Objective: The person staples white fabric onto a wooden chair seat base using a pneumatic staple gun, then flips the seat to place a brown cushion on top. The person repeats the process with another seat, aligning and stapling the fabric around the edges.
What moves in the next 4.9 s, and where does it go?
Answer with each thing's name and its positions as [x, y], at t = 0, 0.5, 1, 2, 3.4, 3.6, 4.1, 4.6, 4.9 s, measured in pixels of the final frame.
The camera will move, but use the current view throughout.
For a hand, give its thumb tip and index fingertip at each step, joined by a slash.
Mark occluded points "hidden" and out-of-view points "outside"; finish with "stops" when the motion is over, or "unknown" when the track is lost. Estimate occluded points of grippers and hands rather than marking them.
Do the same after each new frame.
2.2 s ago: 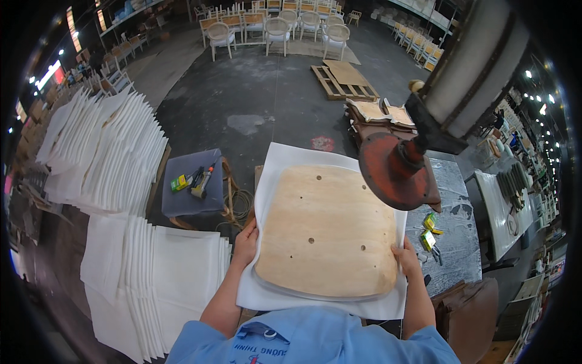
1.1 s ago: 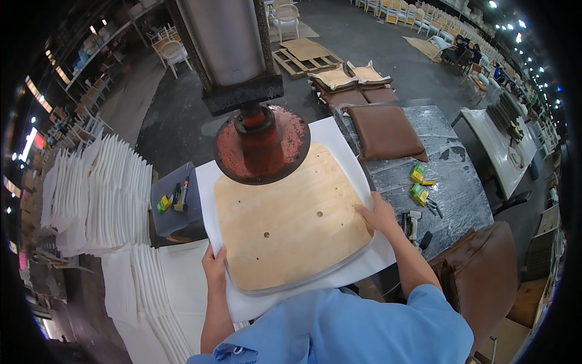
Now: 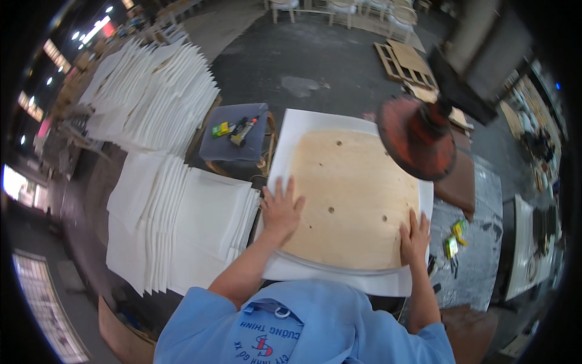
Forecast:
wooden seat base: [350, 198] [344, 209] [349, 204] [365, 202] [357, 203] stops
white padding sheet: [347, 200] [342, 208] [347, 205] [364, 202] [343, 206] [350, 205] [361, 209] [344, 200] [352, 202]
left hand: [301, 198]/[288, 176] [297, 200]/[284, 178] [291, 197]/[282, 174] [298, 201]/[289, 178] [263, 171]/[263, 175] [267, 164]/[267, 168] [282, 161]/[282, 161] [272, 252]/[270, 246] [281, 257]/[280, 252]
right hand: [403, 226]/[416, 209] [409, 221]/[419, 210] [419, 213]/[418, 209] [433, 157]/[431, 158] [397, 140]/[397, 141] [409, 140]/[409, 142] [424, 196]/[420, 201] [429, 240]/[429, 240] [426, 248]/[433, 241]

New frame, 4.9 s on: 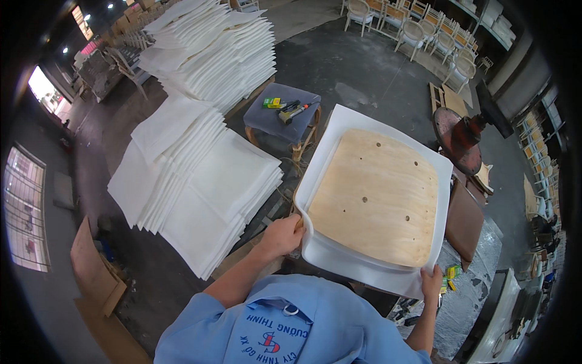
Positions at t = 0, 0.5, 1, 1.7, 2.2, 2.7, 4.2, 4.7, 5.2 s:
wooden seat base: [377, 196] [368, 187] [381, 198] [381, 198] [381, 198] [381, 198] [369, 189] [376, 198] [377, 200]
white padding sheet: [375, 200] [364, 194] [378, 200] [374, 204] [370, 202] [376, 199] [363, 197] [371, 201] [372, 204]
brown leather seat cover: hidden hidden [363, 270] [338, 266] [333, 271] [344, 258] hidden hidden hidden
left hand: [299, 223]/[298, 219] [326, 197]/[320, 169] [344, 239]/[349, 235] [294, 177]/[300, 180] [297, 229]/[307, 236] [310, 218]/[321, 232] [378, 226]/[386, 210] [405, 152]/[403, 142] [407, 156]/[403, 147]
right hand: [426, 267]/[433, 264] [419, 239]/[439, 234] [428, 268]/[431, 263] [424, 271]/[417, 268] [389, 288]/[386, 281] [393, 278]/[388, 274] [410, 151]/[407, 148] [407, 145]/[406, 144] [413, 146]/[411, 143]

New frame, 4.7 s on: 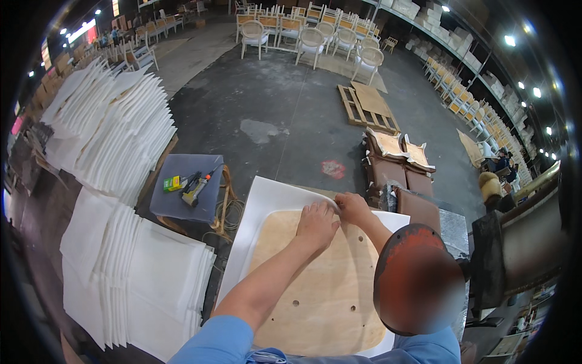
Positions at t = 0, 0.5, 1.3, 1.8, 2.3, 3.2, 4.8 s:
left hand: [337, 222]/[332, 207] [341, 225]/[333, 211] [341, 224]/[334, 211] [341, 225]/[334, 211] [342, 228]/[335, 216] [322, 186]/[320, 186] [304, 192]/[301, 186]
right hand: [337, 205]/[336, 203] [345, 201]/[341, 198] [330, 193]/[326, 191] [352, 204]/[349, 201] [367, 210]/[363, 207] [346, 206]/[341, 205] [378, 209]/[385, 210]

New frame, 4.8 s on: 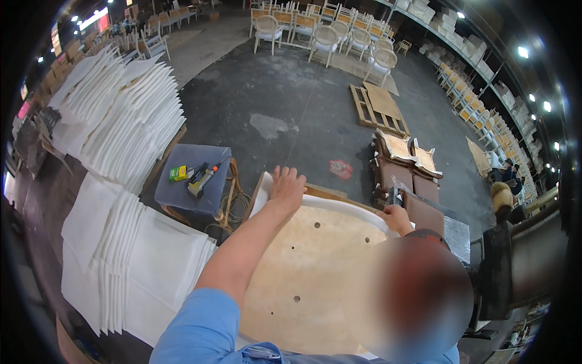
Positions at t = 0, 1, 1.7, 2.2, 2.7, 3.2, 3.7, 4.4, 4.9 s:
white padding sheet: [315, 275] [311, 296] [318, 291] stops
left hand: [303, 189]/[301, 183] [253, 247]/[254, 228] [254, 243]/[257, 226] [254, 244]/[256, 226] [254, 245]/[255, 227] [253, 248]/[253, 229] [256, 244]/[253, 227] [258, 248]/[256, 229] [259, 250]/[256, 231]
right hand: [377, 210]/[383, 212] [370, 293]/[380, 281] [371, 289]/[378, 276] [371, 291]/[378, 278] [371, 290]/[377, 277] [370, 288]/[377, 275] [373, 278]/[380, 269] stops

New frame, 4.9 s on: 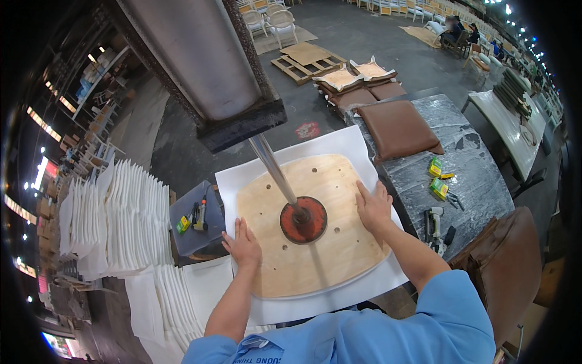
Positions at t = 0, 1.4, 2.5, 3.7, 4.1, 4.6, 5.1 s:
brown leather seat cover: hidden [326, 295] [338, 286] [316, 296] [316, 296] [313, 293] [315, 300]
left hand: [250, 229]/[242, 217] [278, 251]/[272, 234] [291, 288]/[303, 298] [275, 218]/[267, 204] [273, 246]/[270, 235] [249, 233]/[242, 239] [254, 242]/[250, 246]
right hand: [358, 196]/[359, 181] [347, 228]/[346, 212] [373, 252]/[370, 268] [334, 215]/[330, 199] [344, 226]/[343, 210] [376, 200]/[384, 197] [357, 205]/[358, 205]

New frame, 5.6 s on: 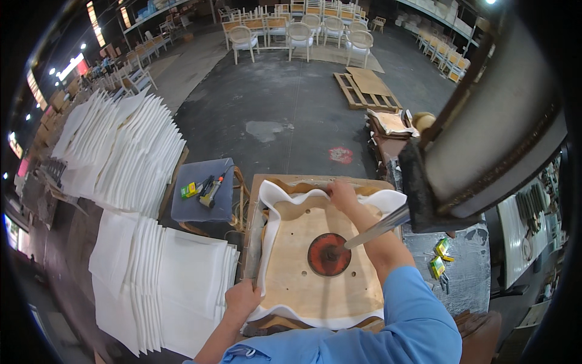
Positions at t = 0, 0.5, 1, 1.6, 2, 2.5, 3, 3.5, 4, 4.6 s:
brown leather seat cover: [291, 323] [288, 322] [294, 323] [305, 324] [304, 324] [313, 324] [323, 320] [325, 318] [366, 297] [369, 297]
grey pneumatic staple gun: [417, 293] [417, 293] [417, 293] [417, 293] [417, 293] [417, 293] [417, 293] [421, 293] [402, 339] [382, 325]
left hand: [257, 288]/[248, 289] [252, 289]/[244, 292] [247, 292]/[245, 300] [276, 308]/[284, 325] [271, 311]/[274, 325] [266, 310]/[273, 323] [345, 332]/[350, 315] [348, 321]/[353, 312] [367, 300]/[361, 299] [365, 300]/[357, 298]
right hand: [328, 194]/[325, 191] [334, 209]/[331, 200] [393, 313]/[388, 311] [347, 315]/[336, 324] [339, 321]/[334, 332] [375, 312]/[366, 319] [422, 297]/[425, 296] [415, 294]/[423, 290] [399, 335]/[407, 325] [371, 326]/[379, 309]

